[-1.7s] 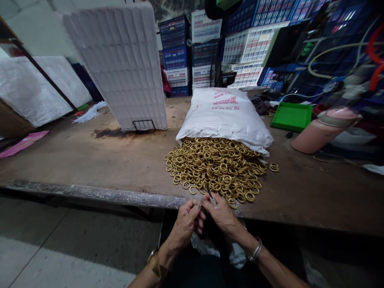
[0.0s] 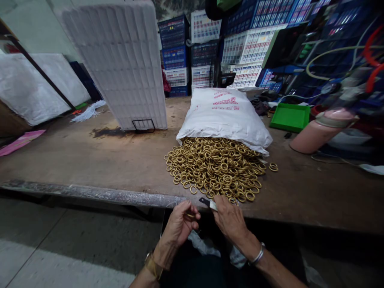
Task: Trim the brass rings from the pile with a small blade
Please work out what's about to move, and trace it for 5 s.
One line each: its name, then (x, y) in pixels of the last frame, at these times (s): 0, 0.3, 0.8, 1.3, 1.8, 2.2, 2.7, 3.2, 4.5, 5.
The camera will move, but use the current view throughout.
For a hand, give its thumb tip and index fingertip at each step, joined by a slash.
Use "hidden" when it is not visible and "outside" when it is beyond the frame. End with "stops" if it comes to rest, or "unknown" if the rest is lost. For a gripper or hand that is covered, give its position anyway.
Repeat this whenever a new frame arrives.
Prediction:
small blade with white handle: (209, 203) (212, 204) (217, 196) (216, 195) (210, 200) (212, 199) (213, 202) (217, 203) (199, 196) (202, 200)
brass ring: (206, 205) (204, 205) (203, 203) (203, 202) (199, 201) (200, 203) (203, 205) (205, 210) (196, 234) (196, 233)
left hand: (190, 200)/(192, 209) (198, 202)/(199, 202) (202, 206)/(206, 204) (201, 206)/(207, 202) (200, 201)/(204, 204) (201, 200)/(201, 206) (205, 205)/(203, 210) (204, 211)/(204, 217) (203, 214)/(205, 225) (204, 214)/(205, 219)
right hand: (217, 205)/(214, 205) (213, 204)/(210, 208) (207, 197)/(209, 206) (206, 196)/(209, 205) (202, 198)/(202, 204) (204, 199)/(205, 207) (205, 201)/(206, 209) (209, 202)/(210, 214) (205, 198)/(202, 194) (208, 201)/(205, 198)

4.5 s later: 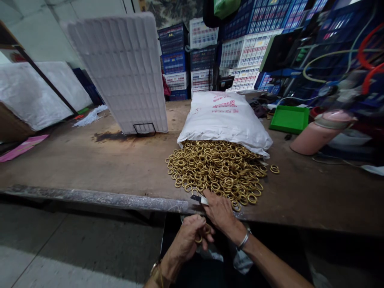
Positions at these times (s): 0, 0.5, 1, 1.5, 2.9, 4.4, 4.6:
small blade with white handle: (200, 199) (204, 203) (203, 204) (206, 202) (210, 208) (205, 211) (206, 204)
brass ring: hidden hidden hidden hidden (200, 209) (196, 210) (204, 218)
left hand: (205, 218)/(207, 230) (206, 218)/(207, 223) (206, 220)/(206, 229) (205, 221)/(204, 230) (199, 206)/(196, 209) (198, 207)/(197, 215) (202, 217)/(201, 226)
right hand: (207, 202)/(204, 197) (209, 204)/(207, 202) (209, 206)/(206, 203) (213, 205)/(208, 203) (202, 206)/(198, 202) (212, 217)/(203, 215) (216, 214)/(207, 210)

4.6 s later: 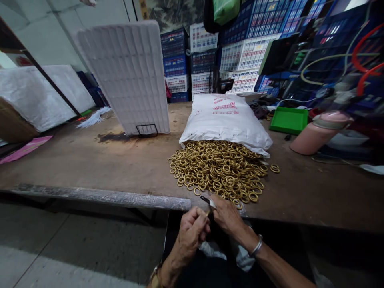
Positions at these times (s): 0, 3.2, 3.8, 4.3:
small blade with white handle: (209, 202) (216, 208) (213, 208) hidden
right hand: (219, 211)/(209, 207) (224, 209)/(217, 205) (220, 210)/(214, 201) unknown

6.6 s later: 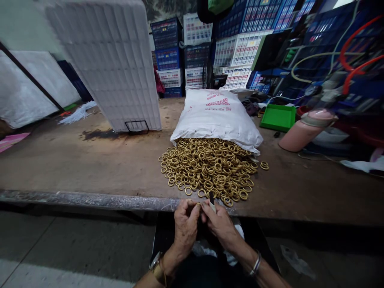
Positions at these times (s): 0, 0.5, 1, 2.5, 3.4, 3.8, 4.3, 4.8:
small blade with white handle: (212, 202) (210, 208) (209, 207) (200, 217) (198, 192) (204, 196) (200, 194) (195, 204)
brass ring: (197, 204) (198, 210) (198, 214) (194, 211) (188, 215) hidden hidden hidden
left hand: (199, 205)/(200, 208) (199, 209)/(198, 213) (199, 216)/(199, 220) (195, 215)/(195, 225) (186, 210)/(188, 213) (186, 196)/(188, 200) (189, 197)/(190, 206) (186, 198)/(186, 206)
right hand: (202, 203)/(204, 216) (200, 206)/(203, 215) (200, 208)/(203, 217) (208, 219)/(201, 218) (207, 196)/(203, 191) (197, 194)/(197, 198) (192, 194)/(195, 201) (204, 211)/(194, 209)

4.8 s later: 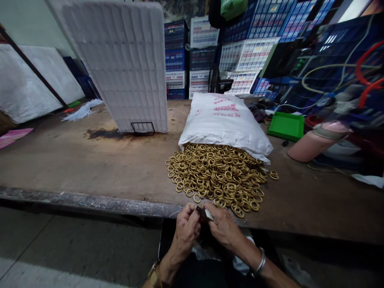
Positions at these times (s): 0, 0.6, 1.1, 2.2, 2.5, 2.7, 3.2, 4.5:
small blade with white handle: (206, 213) (198, 202) (196, 199) (214, 210) (211, 210) (214, 207) (206, 216) (196, 201)
brass ring: (197, 209) (203, 232) hidden hidden hidden hidden hidden hidden
left hand: (200, 208)/(198, 215) (199, 224)/(201, 236) (219, 253)/(222, 255) (204, 216)/(205, 224) (201, 213)/(201, 223) (200, 212)/(200, 222) (197, 209)/(195, 219) (219, 229)/(219, 236)
right hand: (215, 221)/(205, 218) (208, 208)/(199, 199) (203, 202)/(200, 197) (205, 208)/(208, 218) (203, 209)/(207, 218) (206, 207)/(205, 216) (211, 223)/(203, 222) (207, 205)/(201, 200)

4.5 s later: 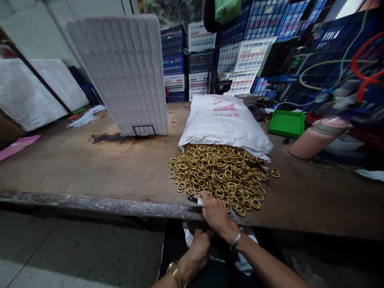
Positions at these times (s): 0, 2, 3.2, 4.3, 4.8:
small blade with white handle: (197, 201) hidden (236, 191) (226, 195) (215, 202)
brass ring: hidden hidden hidden (219, 195) (207, 210)
left hand: (220, 228)/(221, 235) (201, 213)/(203, 221) (201, 216)/(203, 224) (203, 207)/(203, 211) (203, 213)/(208, 207)

